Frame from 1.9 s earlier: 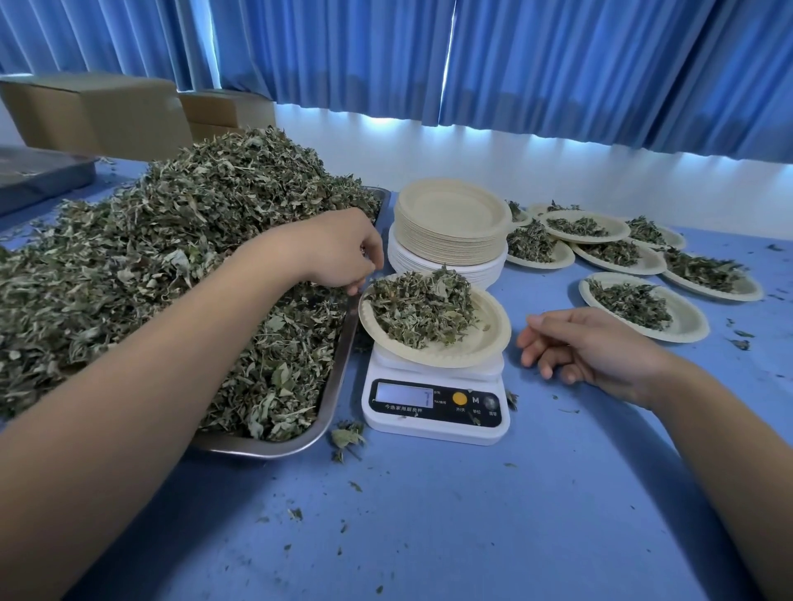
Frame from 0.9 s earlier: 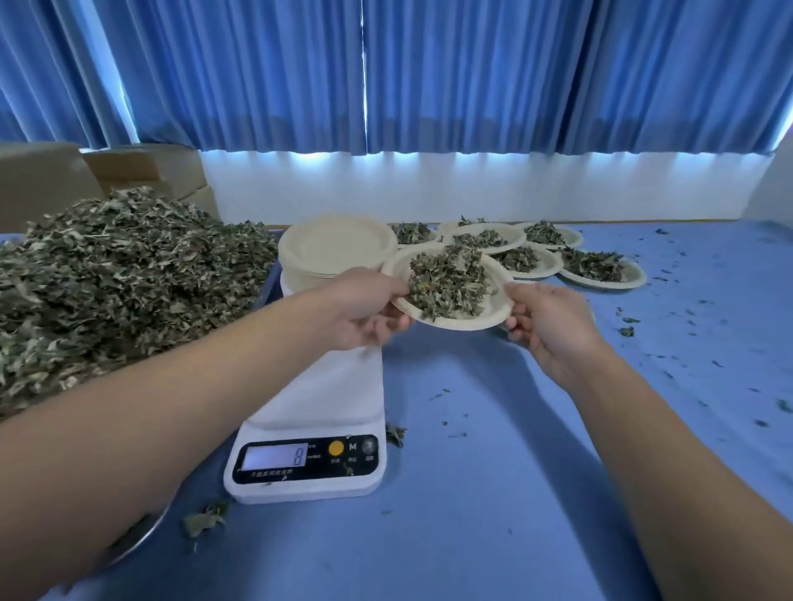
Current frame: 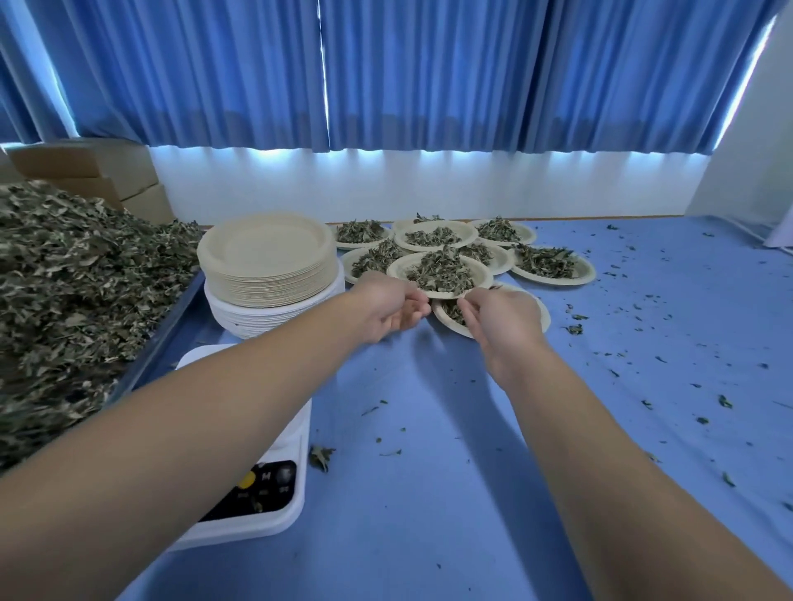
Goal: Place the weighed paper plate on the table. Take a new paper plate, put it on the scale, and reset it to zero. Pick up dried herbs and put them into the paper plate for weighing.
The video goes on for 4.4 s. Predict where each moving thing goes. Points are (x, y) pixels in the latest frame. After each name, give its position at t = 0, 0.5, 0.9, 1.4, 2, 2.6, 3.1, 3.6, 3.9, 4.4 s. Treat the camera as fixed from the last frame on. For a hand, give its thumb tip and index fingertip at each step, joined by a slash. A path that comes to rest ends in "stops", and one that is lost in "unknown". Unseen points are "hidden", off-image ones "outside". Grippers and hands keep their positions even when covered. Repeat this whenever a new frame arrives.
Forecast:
beige paper plate: (440, 275) (407, 278) stops
beige paper plate: (266, 245) (266, 245) (259, 238) (256, 238) (250, 232) (206, 346) (242, 377) stops
left hand: (415, 297)/(422, 305) (292, 245)/(299, 252) (239, 263)/(249, 265) (247, 264)/(257, 266) (232, 249)/(247, 241) (188, 418)/(216, 392) (96, 356)/(107, 377) (96, 405)/(70, 422) (103, 326)/(72, 357) (99, 262)/(73, 292)
right hand: (466, 306)/(480, 301) (323, 250)/(301, 250) (271, 263)/(278, 269) (260, 267)/(271, 275) (261, 243)/(266, 251) (223, 412)/(222, 400) (352, 328)/(339, 339) (370, 335)/(362, 353) stops

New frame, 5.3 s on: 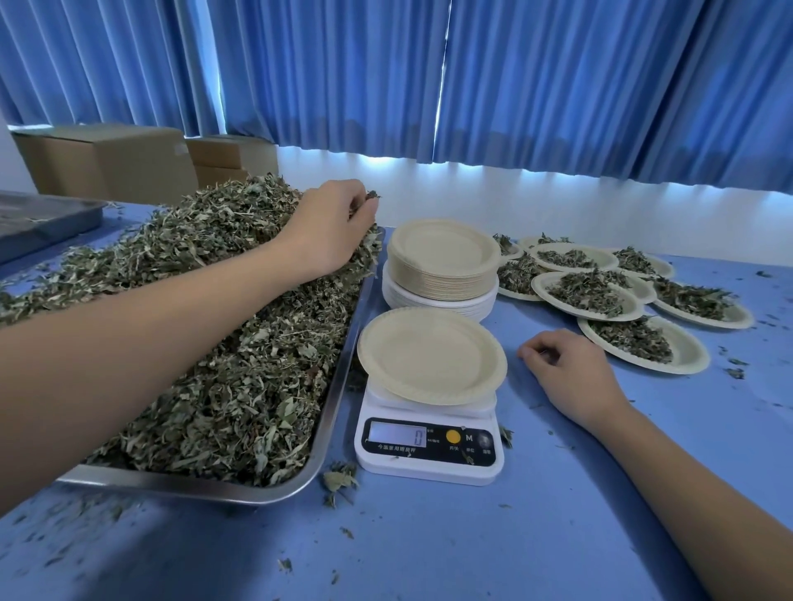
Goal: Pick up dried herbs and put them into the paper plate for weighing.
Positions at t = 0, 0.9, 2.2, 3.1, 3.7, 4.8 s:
handful of dried herbs: (362, 235) (445, 346) (438, 353) stops
left hand: (373, 198)/(353, 225) (465, 301)/(441, 318) (336, 306)/(336, 297) (379, 279)/(419, 268) (311, 347)/(321, 345) (332, 306)/(338, 282)

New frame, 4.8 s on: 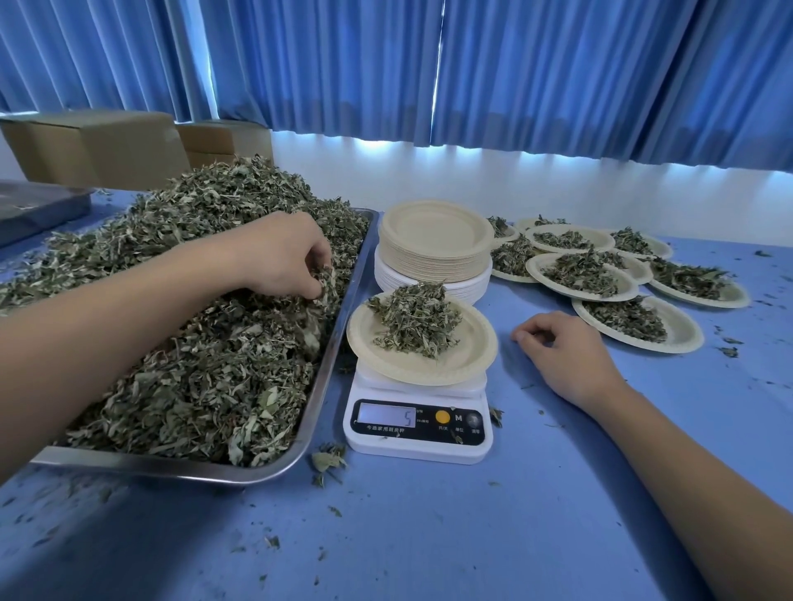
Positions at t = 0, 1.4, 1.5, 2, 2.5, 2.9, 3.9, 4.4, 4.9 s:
pinch of dried herbs: hidden hidden hidden hidden hidden (431, 317) (438, 282) (407, 272) (352, 266)
left hand: (321, 289)/(328, 264) (322, 351)/(326, 322) (314, 362)/(321, 331) (308, 329)/(335, 308) (432, 350)/(437, 336) (437, 322)/(437, 307) (441, 275)/(448, 270) (411, 274)/(421, 263) (353, 259)/(368, 247)

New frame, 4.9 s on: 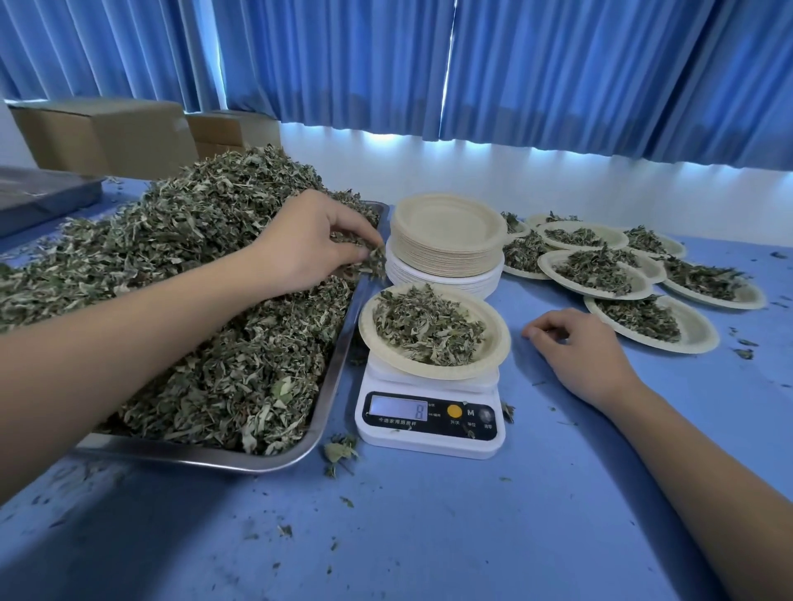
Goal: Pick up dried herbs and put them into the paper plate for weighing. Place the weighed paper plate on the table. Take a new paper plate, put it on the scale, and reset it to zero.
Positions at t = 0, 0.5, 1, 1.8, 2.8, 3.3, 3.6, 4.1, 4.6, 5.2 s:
beige paper plate: (434, 331) (434, 331) (433, 330) (593, 296) (769, 340) (759, 333) stops
handful of dried herbs: (428, 326) (428, 326) (428, 326) (633, 291) outside (785, 331) (768, 330) stops
left hand: (366, 251)/(381, 239) (276, 290)/(307, 290) (385, 292)/(372, 300) (554, 276)/(547, 261) outside/(788, 342) (784, 328)/outside unknown
right hand: (531, 331)/(525, 339) (531, 330)/(525, 337) (509, 315)/(504, 334) (662, 296)/(657, 310) outside outside/(791, 317) unknown

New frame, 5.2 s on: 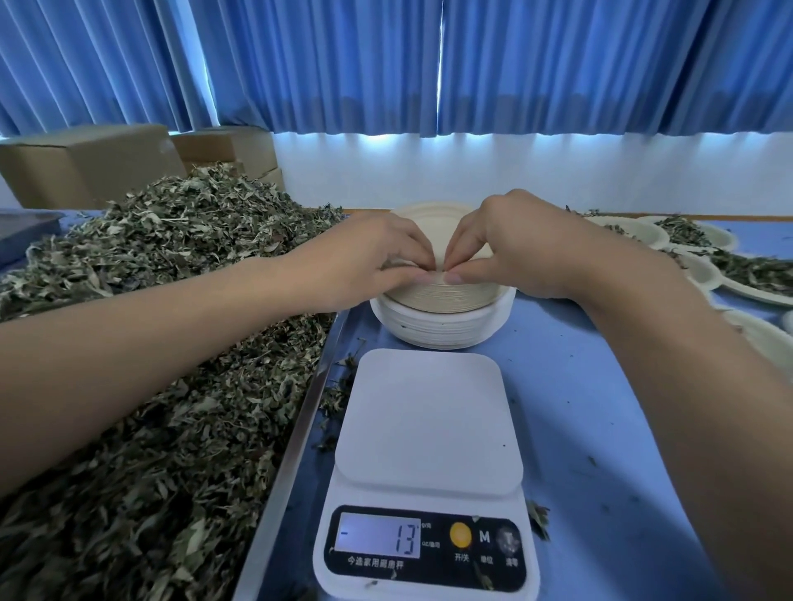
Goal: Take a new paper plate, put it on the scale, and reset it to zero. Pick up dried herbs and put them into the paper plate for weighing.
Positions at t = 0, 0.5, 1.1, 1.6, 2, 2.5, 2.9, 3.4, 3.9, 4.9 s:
beige paper plate: (440, 237) (437, 236) (445, 231) (439, 320) (431, 418) (448, 391) stops
handful of dried herbs: hidden hidden hidden hidden hidden hidden hidden (281, 325) (280, 340) (452, 417)
left hand: (432, 273)/(436, 269) (433, 263)/(419, 275) (426, 241)/(440, 236) (423, 378)/(438, 357) (383, 390)/(385, 394) (310, 337)/(330, 290) (283, 332)/(310, 323) (297, 311)/(316, 293) (277, 309)/(307, 300) (445, 392)/(480, 371)
right hand: (444, 277)/(443, 283) (448, 264)/(447, 271) (448, 234)/(450, 245) (475, 371)/(479, 365) (473, 448)/(448, 426) (538, 348)/(565, 386) (545, 360)/(556, 393) (541, 361)/(553, 392) stops

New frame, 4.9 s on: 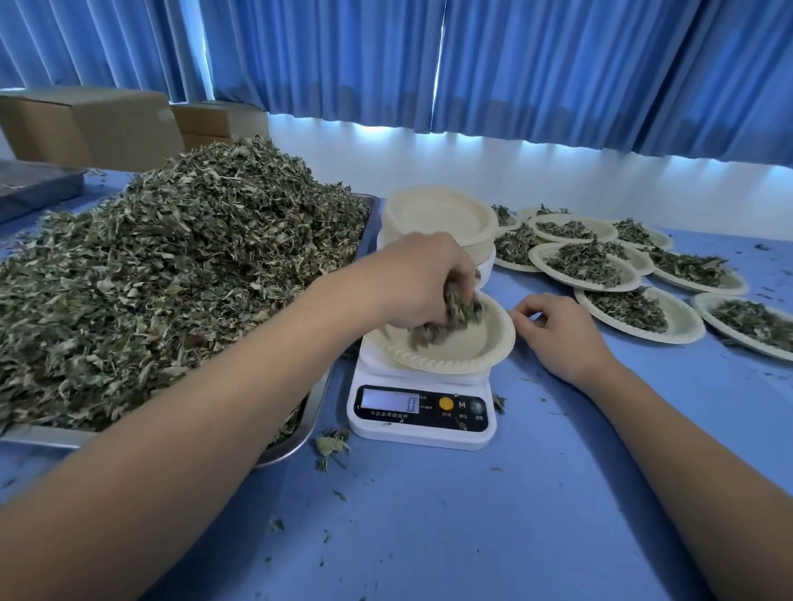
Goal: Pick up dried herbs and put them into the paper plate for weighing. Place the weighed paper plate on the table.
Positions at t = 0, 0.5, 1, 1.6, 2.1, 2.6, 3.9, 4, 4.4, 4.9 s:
beige paper plate: (441, 328) (441, 328) (441, 328) (441, 328) (441, 328) (441, 328) (421, 330) (421, 329) (461, 317) (643, 243)
handful of dried herbs: (449, 315) (440, 321) (440, 321) (440, 321) (440, 321) (440, 321) (440, 321) (434, 327) (495, 319) (699, 239)
pinch of dried herbs: hidden hidden (311, 291) (318, 264) (413, 284) (415, 295) hidden hidden hidden hidden
left hand: (440, 313)/(466, 300) (347, 282)/(372, 230) (303, 309)/(308, 286) (312, 274)/(324, 251) (417, 295)/(435, 272) (336, 291)/(355, 265) (420, 277)/(449, 274) (424, 278)/(454, 270) (488, 298)/(488, 295) (643, 221)/(652, 188)
right hand: (509, 313)/(514, 331) (509, 312)/(512, 330) (510, 313)/(513, 330) (509, 311)/(514, 331) (509, 313)/(514, 332) (509, 313)/(514, 332) (492, 312)/(489, 321) (484, 313)/(492, 328) (519, 308)/(522, 316) (693, 263)/(697, 272)

